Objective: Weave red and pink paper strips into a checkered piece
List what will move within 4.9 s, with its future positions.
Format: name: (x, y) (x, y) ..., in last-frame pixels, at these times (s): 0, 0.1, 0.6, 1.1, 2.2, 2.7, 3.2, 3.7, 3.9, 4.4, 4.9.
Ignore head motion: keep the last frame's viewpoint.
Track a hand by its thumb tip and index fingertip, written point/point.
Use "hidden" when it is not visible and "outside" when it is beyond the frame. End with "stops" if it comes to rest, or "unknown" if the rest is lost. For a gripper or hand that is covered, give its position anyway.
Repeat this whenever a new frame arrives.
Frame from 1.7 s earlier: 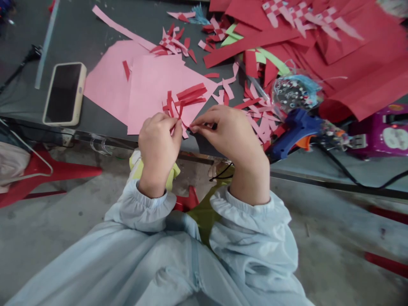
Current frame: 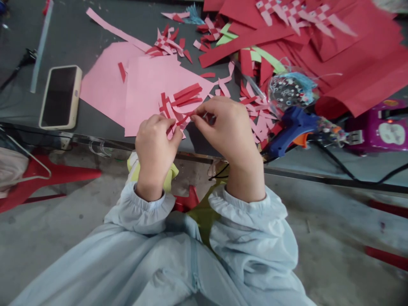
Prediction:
left hand: (178, 127)/(177, 126) (180, 126)/(177, 126) (182, 124)/(179, 125) (185, 126)/(177, 122) (172, 138)/(182, 129) (172, 139)/(183, 129) (169, 145)/(182, 140) (164, 141)/(176, 134) (164, 142)/(174, 133) (163, 140)/(176, 128) (158, 138)/(170, 129)
right hand: (196, 118)/(191, 122) (196, 117)/(190, 121) (195, 114)/(190, 118) (194, 116)/(190, 119) (197, 110)/(192, 114) (194, 128)/(194, 127) (198, 120)/(192, 122) (196, 119)/(186, 116) (191, 120)/(181, 121) (189, 120)/(182, 124) (197, 120)/(186, 121)

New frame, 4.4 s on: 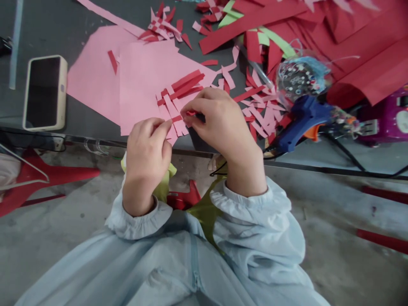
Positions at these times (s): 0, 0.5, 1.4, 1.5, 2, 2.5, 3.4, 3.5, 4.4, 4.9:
left hand: (163, 138)/(176, 124) (157, 137)/(170, 126) (170, 138)/(182, 130) (170, 138)/(181, 129) (156, 139)/(171, 139) (151, 140)/(171, 131) (176, 139)/(185, 128) (177, 139)/(185, 128) (181, 139)/(183, 124) (181, 140)/(182, 123)
right hand: (190, 114)/(182, 120) (198, 114)/(187, 116) (198, 105)/(187, 114) (197, 105)/(186, 112) (196, 105)/(184, 110) (197, 104)/(184, 112) (195, 105)/(184, 111) (195, 105)/(185, 108) (196, 104)/(186, 110) (195, 104)/(186, 106)

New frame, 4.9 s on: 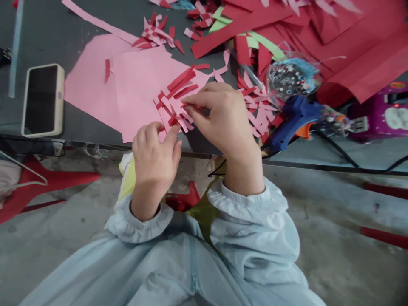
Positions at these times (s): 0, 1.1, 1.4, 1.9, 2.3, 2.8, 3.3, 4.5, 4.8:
left hand: (177, 142)/(177, 126) (174, 142)/(174, 122) (176, 142)/(177, 124) (176, 142)/(177, 126) (175, 142)/(173, 122) (175, 143)/(173, 123) (175, 143)/(173, 123) (175, 144)/(170, 119) (175, 144)/(169, 119)
right hand: (188, 107)/(180, 109) (202, 111)/(191, 111) (203, 112)/(190, 108) (200, 110)/(188, 106) (202, 110)/(188, 101) (182, 122)/(175, 124) (180, 121)/(178, 124) (176, 121)/(175, 118) (180, 117)/(178, 120)

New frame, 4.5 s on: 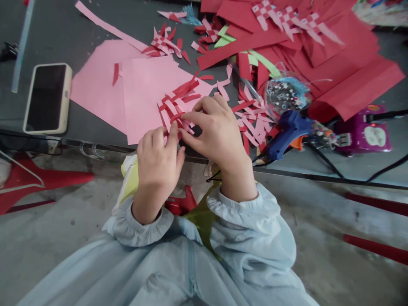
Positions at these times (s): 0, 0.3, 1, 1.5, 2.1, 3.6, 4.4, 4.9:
red and pink woven paper strip piece: (176, 109) (175, 108) (178, 109) (177, 108) (182, 118) (181, 120) (181, 114) (179, 112)
left hand: (179, 148)/(175, 124) (179, 148)/(174, 123) (179, 147)/(180, 134) (180, 145)/(179, 128) (176, 148)/(181, 139) (156, 139)/(158, 138) (157, 140)/(162, 125) (192, 152)/(198, 139)
right hand: (182, 126)/(180, 123) (186, 123)/(182, 125) (207, 109)/(202, 113) (200, 118)/(195, 124) (188, 137)/(186, 142) (196, 130)/(192, 131) (199, 119)/(195, 127) (197, 120)/(192, 128)

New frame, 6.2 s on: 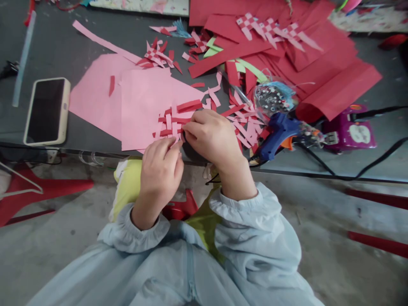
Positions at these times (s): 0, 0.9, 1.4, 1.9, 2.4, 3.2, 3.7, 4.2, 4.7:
red and pink woven paper strip piece: (174, 121) (174, 121) (177, 119) (175, 118) (174, 121) (182, 119) (185, 123) (185, 124) (185, 120)
left hand: (178, 154)/(183, 142) (152, 146)/(157, 132) (153, 146)/(156, 127) (151, 121)/(153, 115) (159, 108)/(161, 118) (173, 122)/(176, 102) (180, 125)/(184, 106) (185, 120)/(179, 120) (182, 110)/(173, 114)
right hand: (191, 126)/(187, 136) (194, 125)/(188, 133) (195, 122)/(190, 127) (191, 129)/(187, 131) (184, 138)/(182, 138) (199, 115)/(205, 85) (194, 104)/(188, 102) (196, 104)/(195, 94) (216, 83)/(207, 72)

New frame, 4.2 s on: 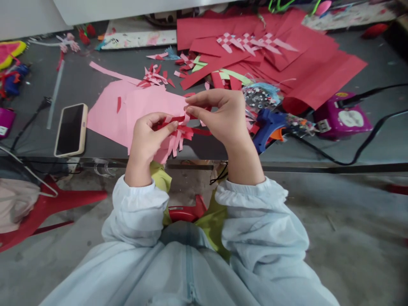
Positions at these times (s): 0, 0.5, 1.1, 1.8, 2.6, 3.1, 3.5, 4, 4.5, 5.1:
red and pink woven paper strip piece: (179, 128) (177, 124) (157, 110) (160, 113) (162, 114) (167, 116) (162, 114) stops
left hand: (179, 125)/(173, 125) (174, 116)/(168, 120) (148, 99)/(149, 105) (153, 99)/(151, 109) (153, 99)/(153, 106) (159, 101)/(156, 110) (151, 99)/(151, 105) (151, 97)/(150, 112) stops
right hand: (185, 110)/(184, 103) (196, 92)/(190, 86) (171, 117)/(174, 120) (163, 124)/(171, 124) (169, 121)/(174, 121) (172, 119)/(177, 124) (168, 127)/(172, 127) (168, 129)/(169, 128) (166, 132)/(165, 130) (159, 133)/(166, 136)

